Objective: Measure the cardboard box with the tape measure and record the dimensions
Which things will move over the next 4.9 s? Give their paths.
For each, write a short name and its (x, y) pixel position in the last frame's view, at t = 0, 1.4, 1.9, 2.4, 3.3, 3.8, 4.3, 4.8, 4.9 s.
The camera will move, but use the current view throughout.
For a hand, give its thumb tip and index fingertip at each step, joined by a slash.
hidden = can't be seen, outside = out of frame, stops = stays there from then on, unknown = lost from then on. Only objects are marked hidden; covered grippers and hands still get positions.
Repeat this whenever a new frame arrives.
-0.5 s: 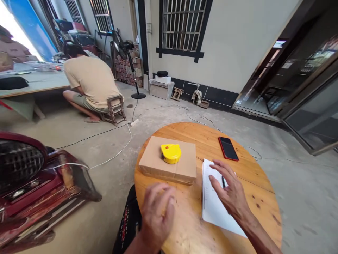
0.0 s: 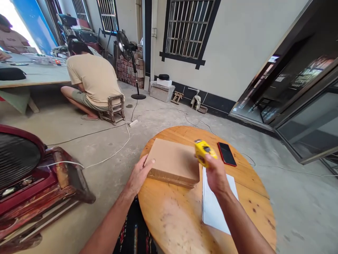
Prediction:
yellow tape measure: (205, 152) outside hidden hidden (231, 172) (239, 178) stops
brown cardboard box: (172, 162) (185, 178) stops
left hand: (154, 158)/(155, 152) outside (166, 235)/(161, 244) (165, 188)/(166, 175) (159, 166)/(155, 159) stops
right hand: (204, 154)/(200, 147) outside unknown

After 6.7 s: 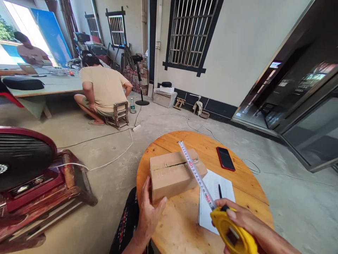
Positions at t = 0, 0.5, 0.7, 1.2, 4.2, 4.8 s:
yellow tape measure: (232, 231) (215, 240) (215, 243) (222, 238) hidden outside
left hand: (162, 195)/(148, 179) (162, 195)/(149, 179) (161, 194)/(149, 179) (161, 194)/(149, 179) (161, 193)/(156, 179) (148, 189)/(145, 176)
right hand: (226, 207)/(212, 206) (212, 220)/(204, 231) (214, 227)/(205, 235) (225, 222)/(210, 218) unknown

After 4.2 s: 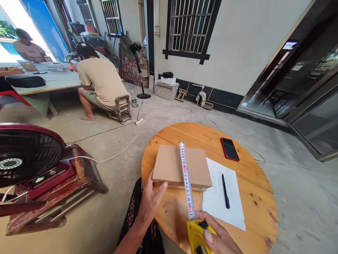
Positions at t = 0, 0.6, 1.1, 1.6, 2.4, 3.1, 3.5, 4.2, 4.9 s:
yellow tape measure: hidden outside outside (205, 212) (182, 158) stops
brown cardboard box: (182, 168) (182, 168) (182, 168) (182, 168) (181, 169) (171, 161) stops
black pen: (226, 190) (226, 190) (226, 190) (226, 190) (230, 191) (233, 192) (242, 192) (274, 222) (266, 217)
left hand: (164, 183)/(159, 170) (151, 179)/(148, 167) (165, 192)/(162, 184) (167, 209)/(169, 193) (162, 188)/(155, 174) unknown

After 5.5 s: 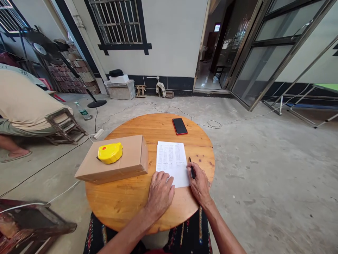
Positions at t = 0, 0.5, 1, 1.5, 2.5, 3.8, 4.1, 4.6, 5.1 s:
black pen: (192, 169) (193, 170) (205, 173) (200, 171) (191, 166) stops
left hand: (172, 185)/(174, 183) (175, 185)/(179, 180) stops
right hand: (190, 168)/(187, 166) (191, 169)/(187, 166) (201, 168)/(196, 162) (192, 167)/(189, 170) (180, 164)/(180, 168) stops

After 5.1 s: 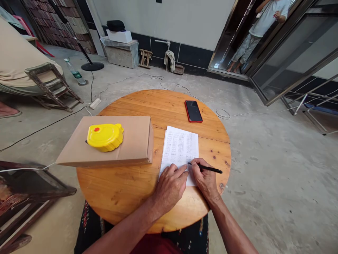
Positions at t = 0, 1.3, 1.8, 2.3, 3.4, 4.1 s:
black pen: (205, 167) (209, 167) (207, 167) (207, 167) (214, 168) (210, 170)
right hand: (194, 162)/(191, 166) (196, 162)/(194, 165) (195, 162)/(193, 166) (195, 162)/(192, 166) (200, 161)/(198, 165) (197, 163)/(195, 166)

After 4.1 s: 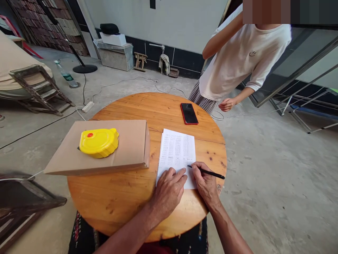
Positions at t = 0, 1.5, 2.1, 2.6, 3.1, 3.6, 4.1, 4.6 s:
black pen: (206, 171) (208, 172) (206, 173) (206, 172) (215, 174) (198, 169) (194, 158) (194, 158)
left hand: (180, 183)/(187, 180) (180, 183)/(187, 179) (180, 183)/(187, 180) (180, 183)/(187, 179) (180, 183)/(187, 181) (180, 186)/(189, 179) (179, 189)/(187, 183) (171, 207)/(178, 197)
right hand: (194, 165)/(192, 168) (196, 166)/(193, 168) (194, 166)/(191, 169) (195, 166)/(192, 169) (205, 165)/(204, 159) (196, 164)/(194, 154) (204, 156)/(195, 149) (204, 156)/(196, 150)

